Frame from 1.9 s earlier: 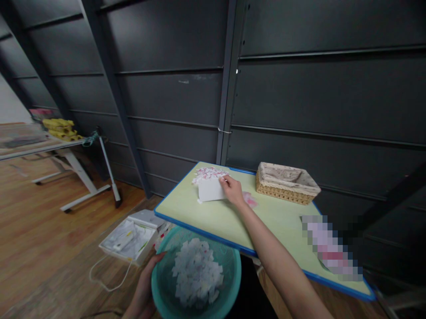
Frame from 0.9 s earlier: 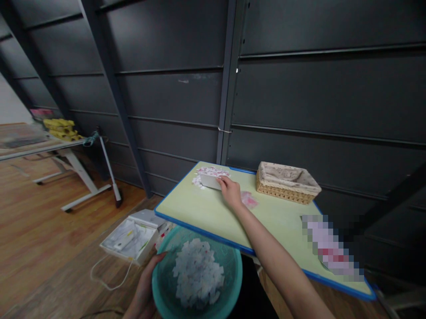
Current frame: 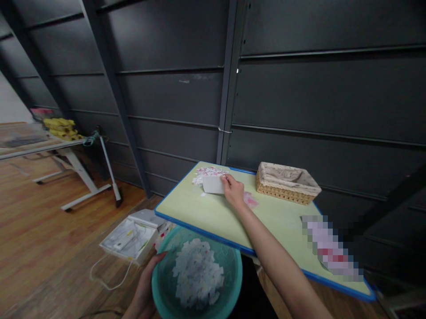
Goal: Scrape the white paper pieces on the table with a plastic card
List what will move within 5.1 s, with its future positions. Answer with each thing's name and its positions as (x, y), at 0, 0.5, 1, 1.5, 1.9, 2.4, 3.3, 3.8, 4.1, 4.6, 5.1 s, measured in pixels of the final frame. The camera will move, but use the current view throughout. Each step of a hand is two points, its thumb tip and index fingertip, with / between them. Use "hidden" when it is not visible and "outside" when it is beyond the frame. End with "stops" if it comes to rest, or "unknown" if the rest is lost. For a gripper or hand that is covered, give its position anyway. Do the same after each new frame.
white plastic card: (213, 184) (212, 187) (212, 190) (210, 194) (207, 204) (216, 180) (211, 181) (211, 185) (212, 184) (212, 190) (200, 208)
small white paper piece: (203, 195) (203, 203) (201, 205) (194, 218) (193, 225) hidden hidden hidden hidden hidden hidden
small white paper piece: hidden hidden hidden hidden hidden (204, 194) (204, 194) (203, 194) (205, 196) (202, 202) hidden
right hand: (223, 178)/(220, 178) (223, 178)/(220, 180) (223, 179)/(220, 184) (217, 182)/(218, 188) (212, 190)/(214, 195) (227, 175)/(225, 175) (221, 180)/(218, 178) (221, 179)/(219, 178) (223, 177)/(221, 177) (221, 179)/(219, 183) (208, 189)/(209, 195)

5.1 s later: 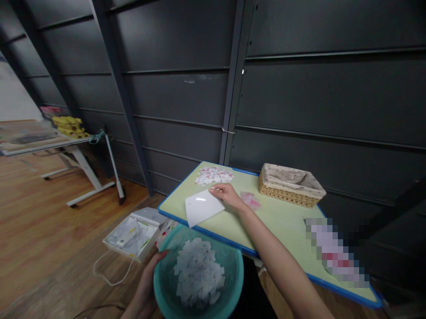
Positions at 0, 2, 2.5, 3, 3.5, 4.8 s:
white plastic card: (203, 207) (216, 177) (214, 182) (214, 181) (218, 181) (213, 187)
small white paper piece: hidden hidden hidden (211, 188) (210, 191) (205, 195)
right hand: (211, 189)/(212, 195) (223, 177)/(222, 175) (222, 178)/(221, 175) (220, 180)/(218, 177) (227, 176)/(225, 174) (222, 179)/(220, 178)

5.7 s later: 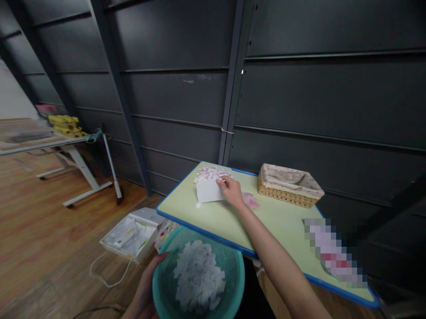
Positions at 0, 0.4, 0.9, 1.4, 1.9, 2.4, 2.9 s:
white plastic card: (210, 191) (208, 198) (204, 213) (223, 176) (209, 182) (209, 184) (214, 185)
small white paper piece: (198, 206) (196, 214) hidden hidden hidden hidden hidden
right hand: (218, 180)/(216, 181) (215, 184)/(214, 187) (208, 195)/(209, 198) (230, 176)/(233, 174) (218, 184)/(216, 179) (219, 185)/(216, 180) (224, 181)/(222, 175)

